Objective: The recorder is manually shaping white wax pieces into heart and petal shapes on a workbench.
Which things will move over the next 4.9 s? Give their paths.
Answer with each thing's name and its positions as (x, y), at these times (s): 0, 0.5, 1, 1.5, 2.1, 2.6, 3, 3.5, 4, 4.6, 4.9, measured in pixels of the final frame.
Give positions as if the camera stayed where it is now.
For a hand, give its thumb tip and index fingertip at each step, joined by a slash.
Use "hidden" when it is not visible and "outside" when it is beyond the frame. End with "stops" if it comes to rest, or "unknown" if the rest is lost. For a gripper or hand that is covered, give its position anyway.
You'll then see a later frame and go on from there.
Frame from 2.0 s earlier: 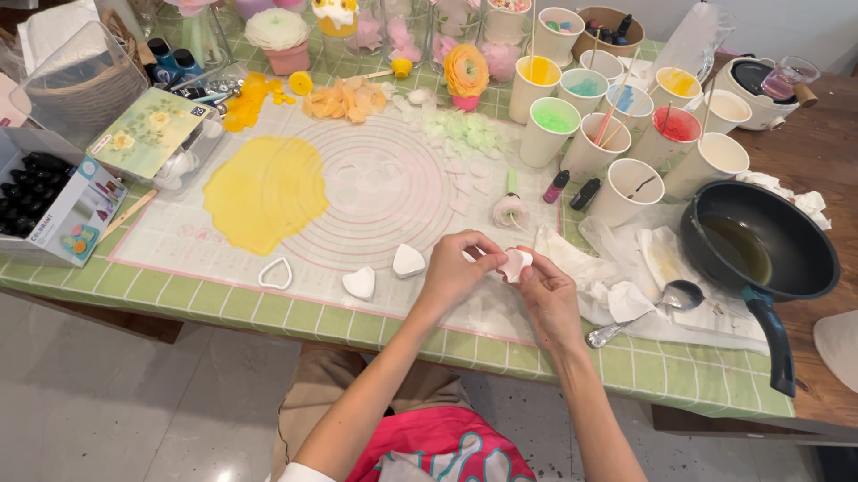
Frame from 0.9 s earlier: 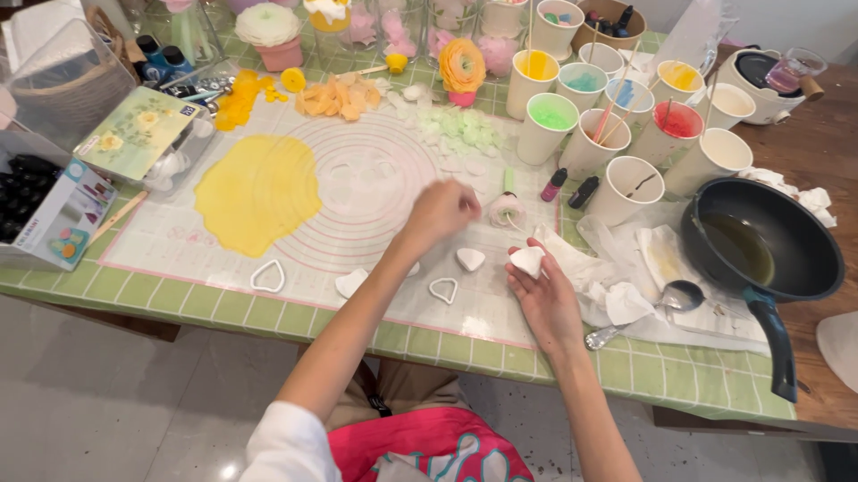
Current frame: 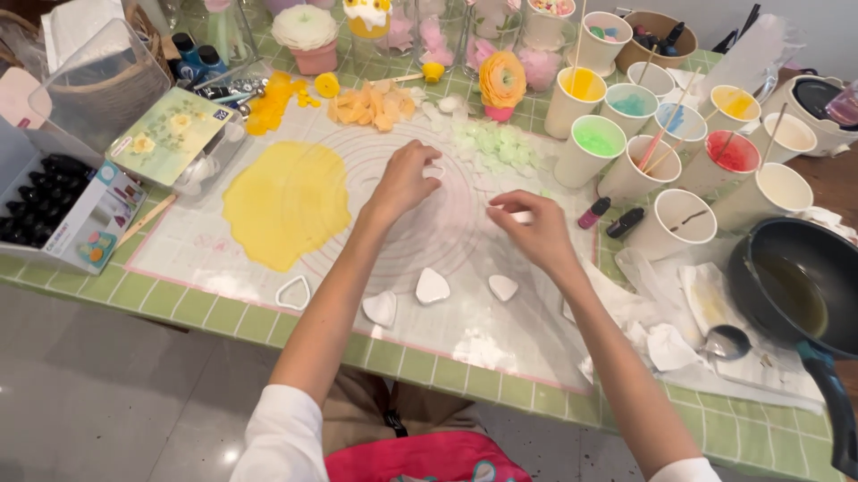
white petal mold, cupped half: (521, 217) hidden hidden hidden hidden hidden hidden hidden (512, 293) (530, 324) (540, 340)
small white petal cutter: (462, 228) (447, 180) hidden hidden (455, 183) (454, 186) (455, 189) (438, 169) (459, 255) (485, 334) (487, 340)
thin white wax petal: hidden hidden hidden hidden hidden hidden hidden hidden (461, 260) (488, 341) (490, 347)
left hand: (438, 184)/(440, 158) (445, 191)/(446, 171) (446, 193)/(449, 186) (448, 191)/(453, 180) (447, 194)/(451, 175) (447, 198)/(452, 178) (447, 198)/(453, 178) (446, 179)/(442, 174) (459, 258)/(463, 254) (491, 338)/(488, 335) (495, 340)/(493, 341)
right hand: (494, 214)/(495, 205) (448, 208)/(460, 176) (448, 206)/(460, 191) (453, 201)/(462, 186) (455, 222)/(463, 184) (453, 225)/(462, 189) (453, 227)/(464, 193) (452, 226)/(465, 187) (473, 286)/(469, 254) (498, 355)/(495, 331) (499, 367)/(497, 343)

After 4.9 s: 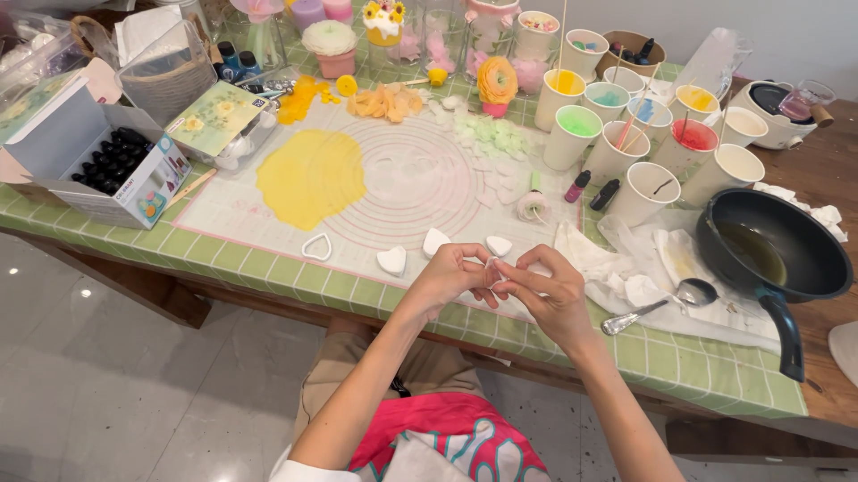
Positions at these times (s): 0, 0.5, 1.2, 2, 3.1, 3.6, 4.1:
white petal mold, cupped half: (534, 267) (548, 288) (539, 288) hidden (503, 269) stops
thin white wax petal: (493, 273) (500, 271) (498, 274) (506, 266) stops
left hand: (498, 271)/(496, 274) (503, 266)/(498, 272) (495, 262)/(499, 265) (491, 256)/(498, 252) (501, 257)/(492, 260) (502, 259)/(496, 261) (502, 255)/(490, 257)
right hand: (501, 287)/(500, 261) (511, 283)/(508, 264) (508, 280)/(503, 278) (524, 276)/(513, 276) (515, 269)/(495, 250) (518, 269)/(500, 250) (522, 262)/(502, 251)

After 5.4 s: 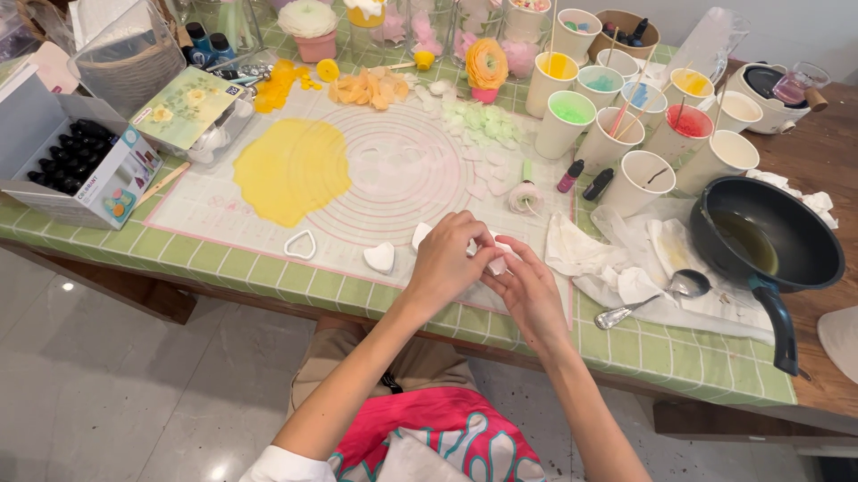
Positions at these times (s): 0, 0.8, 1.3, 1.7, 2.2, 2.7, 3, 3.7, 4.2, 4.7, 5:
white petal mold, cupped half: (497, 265) (507, 270) (533, 268) (533, 259) (530, 263) (534, 259) (528, 257) (521, 259) (541, 254) (551, 258) (551, 254)
white petal mold, domed half: hidden hidden (492, 243) (520, 239) (526, 252) (534, 251) (528, 249) (506, 249) (497, 244) (519, 252) (518, 257)
thin white wax petal: (497, 261) (507, 265) (533, 264) (533, 256) hidden hidden hidden hidden (541, 250) (549, 252) (549, 250)
left hand: (499, 252)/(487, 251) (499, 260)/(496, 252) (489, 244)/(489, 225) (520, 257)/(522, 227) (529, 276)/(540, 247) (536, 265)/(533, 240) (527, 253)/(527, 241) (513, 242)/(513, 223) (513, 239)/(509, 235) (542, 253)/(543, 236) (541, 267)/(540, 253)
right hand: (512, 254)/(495, 239) (510, 275)/(503, 251) (554, 260)/(535, 252) (555, 254)/(532, 245) (548, 251)/(527, 241) (542, 260)/(533, 242) (534, 253)/(527, 243) (531, 261)/(521, 236) (558, 255)/(540, 238) (563, 256)/(556, 249) (557, 256)/(554, 250)

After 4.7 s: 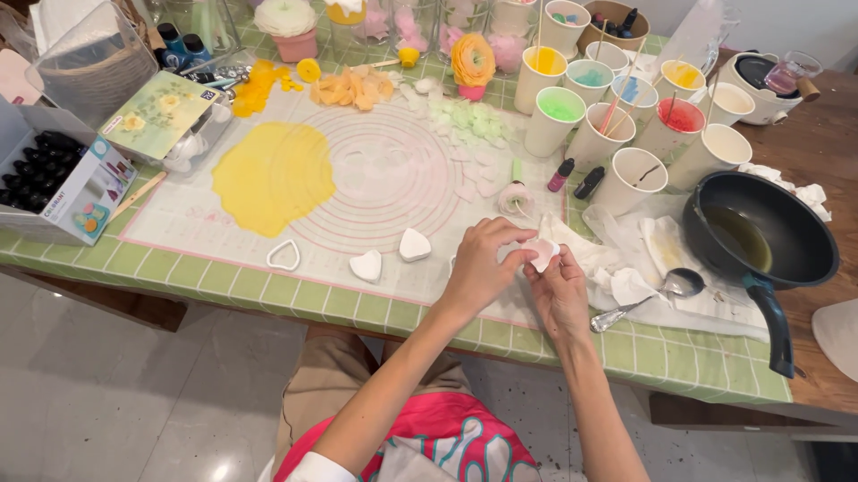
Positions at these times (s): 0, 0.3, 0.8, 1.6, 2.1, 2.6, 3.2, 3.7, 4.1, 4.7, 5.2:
white petal mold, cupped half: (542, 256) (541, 252) (530, 253) (515, 249) (540, 245) (525, 249) (544, 255) (554, 252) (543, 197) hidden hidden
white petal mold, domed half: (508, 252) (507, 258) (493, 247) stops
small white petal cutter: (454, 264) (454, 264) (454, 264) (454, 264) (454, 264) (454, 264) (454, 264) (471, 266) (445, 202) (438, 163) (440, 167)
thin white wax petal: (539, 250) (539, 249) (524, 250) (512, 192) (506, 163) hidden hidden hidden hidden hidden hidden
left hand: (531, 253)/(532, 235) (530, 268)/(529, 253) (509, 250)/(510, 247) (511, 147)/(511, 146) (506, 162)/(510, 161) (511, 165)/(516, 161) (504, 207)/(499, 202) (467, 268)/(478, 247) (444, 217)/(447, 195) (442, 175)/(435, 155) (443, 176)/(437, 162)
right hand: (553, 253)/(546, 246) (547, 254)/(544, 247) (536, 255)/(528, 243) (529, 252)/(517, 241) (559, 244)/(536, 237) (547, 247)/(522, 241) (570, 247)/(543, 239) (571, 233)/(554, 240) (524, 188)/(520, 191) (455, 169)/(447, 158) (452, 171)/(453, 174)

